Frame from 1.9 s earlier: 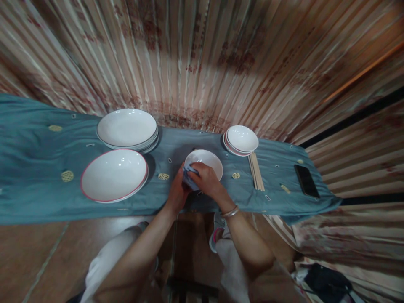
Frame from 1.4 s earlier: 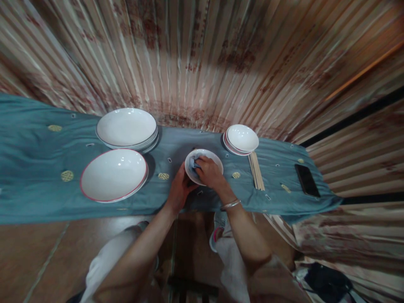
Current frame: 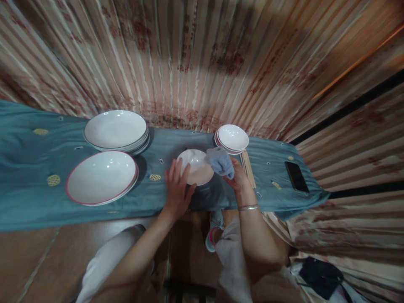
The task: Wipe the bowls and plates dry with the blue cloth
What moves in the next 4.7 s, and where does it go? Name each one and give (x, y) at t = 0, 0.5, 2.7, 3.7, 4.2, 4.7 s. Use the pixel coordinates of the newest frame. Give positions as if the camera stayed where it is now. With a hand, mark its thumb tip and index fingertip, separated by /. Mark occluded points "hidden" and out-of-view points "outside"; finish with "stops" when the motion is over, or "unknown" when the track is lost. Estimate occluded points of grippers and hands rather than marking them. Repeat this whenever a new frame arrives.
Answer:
small white bowl with red flowers: (195, 167) (195, 167) (191, 167) (186, 167) (181, 166) (179, 168)
blue cloth: (220, 163) (223, 162) (201, 149) (195, 149) (199, 158) (197, 165)
left hand: (195, 183)/(190, 166) (201, 185)/(206, 185) (178, 162)/(185, 160) (174, 166)/(175, 162) (168, 165)/(169, 161) (166, 165)/(166, 160)
right hand: (219, 157)/(217, 158) (223, 155)/(219, 157) (200, 155)/(197, 148) (196, 155)/(192, 148) (201, 155)/(194, 154) (197, 163)/(194, 158)

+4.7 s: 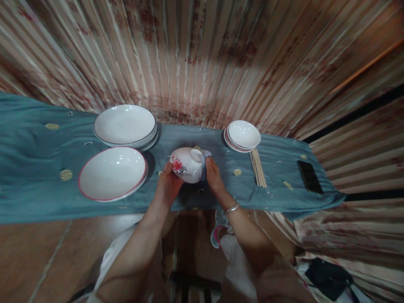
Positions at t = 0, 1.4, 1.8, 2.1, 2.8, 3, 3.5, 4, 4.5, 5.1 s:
blue cloth: (206, 162) (174, 166) (168, 162) (165, 158) (175, 148) (179, 146) (186, 145) (197, 147) (206, 155) (208, 168)
left hand: (174, 161)/(175, 157) (164, 163)/(174, 159) (166, 163)/(173, 159) (166, 161)/(177, 154) (167, 161)/(182, 153) stops
right hand: (206, 160)/(202, 154) (177, 181)/(168, 172) (168, 170)/(167, 167) (169, 162)/(170, 162) (179, 149)/(179, 154) (183, 147)/(183, 153) (190, 146)/(192, 152) (200, 148)/(194, 151) (206, 154)/(201, 153) (207, 170)/(208, 162)

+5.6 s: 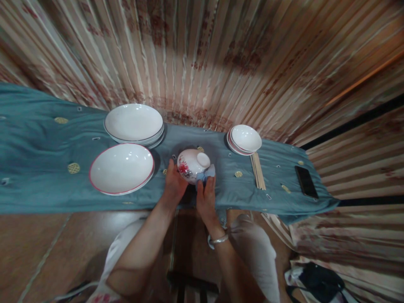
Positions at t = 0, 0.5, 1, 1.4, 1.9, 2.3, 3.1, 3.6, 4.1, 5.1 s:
blue cloth: (206, 173) (199, 176) (194, 174) (188, 171) (179, 163) (174, 159) (177, 151) (187, 146) (200, 147) (205, 169)
left hand: (172, 160)/(189, 153) (172, 159)/(189, 154) (173, 160)/(188, 156) (172, 160)/(185, 160) (173, 161)/(181, 157) (173, 160)/(181, 157) (173, 158)/(186, 153) (172, 160)/(187, 154) stops
right hand: (200, 182)/(206, 173) (192, 191)/(199, 175) (191, 190)/(188, 174) (188, 186)/(181, 173) (180, 174)/(173, 167) (175, 165)/(175, 164) (181, 151)/(181, 153) (190, 146)/(189, 151) (202, 148)/(198, 153) unknown

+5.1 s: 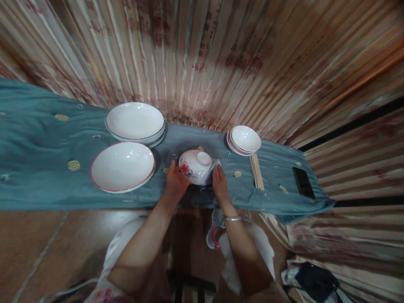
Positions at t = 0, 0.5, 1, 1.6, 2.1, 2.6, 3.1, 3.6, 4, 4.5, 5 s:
blue cloth: (205, 168) (208, 182) (198, 184) (195, 161) (192, 153) (209, 158) (212, 168) (211, 177) (204, 175) (195, 163) (201, 152)

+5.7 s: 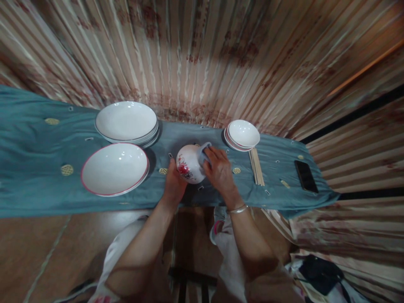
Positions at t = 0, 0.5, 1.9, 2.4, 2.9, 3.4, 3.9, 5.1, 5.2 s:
small white bowl with red flowers: (192, 163) (191, 163) (192, 165) (192, 165) (192, 164) (192, 164) (193, 160) (206, 165) (207, 165)
blue cloth: (204, 153) (205, 159) (205, 158) (205, 162) (201, 158) (205, 157) (208, 164) (227, 183) (227, 183)
left hand: (174, 158)/(190, 150) (173, 158)/(189, 151) (174, 156)/(191, 149) (173, 157)/(191, 150) (175, 156)/(190, 151) (174, 156)/(191, 149) (183, 155)/(190, 150) (211, 183)/(215, 182) (211, 183)/(215, 181)
right hand: (207, 160)/(201, 151) (211, 164)/(205, 165) (209, 165)/(204, 162) (210, 170)/(203, 170) (205, 168)/(197, 161) (208, 164)/(203, 160) (212, 167)/(205, 164) (221, 162)/(219, 164) (221, 163)/(219, 165)

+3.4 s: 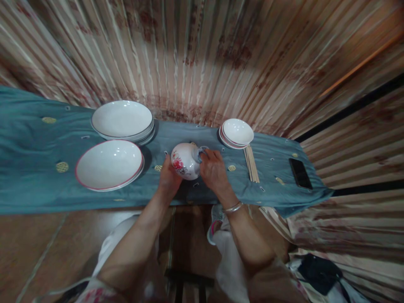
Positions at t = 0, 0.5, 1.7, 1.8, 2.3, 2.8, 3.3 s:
small white bowl with red flowers: (187, 161) (189, 157) (206, 162) (207, 162) (222, 159) (254, 136) (256, 126)
blue cloth: (199, 154) (202, 160) (221, 179) (221, 179) (230, 180) stops
left hand: (169, 153)/(185, 146) (177, 151)/(185, 147) (205, 179)/(209, 178) (205, 179)/(210, 178) (207, 175)/(185, 151) (223, 142)/(215, 130) (231, 129)/(229, 120)
right hand: (203, 161)/(198, 158) (206, 163)/(199, 161) (215, 159)/(213, 161) (216, 160)/(214, 162) (227, 161)/(227, 167) (250, 148)/(244, 149) (254, 139)/(249, 138)

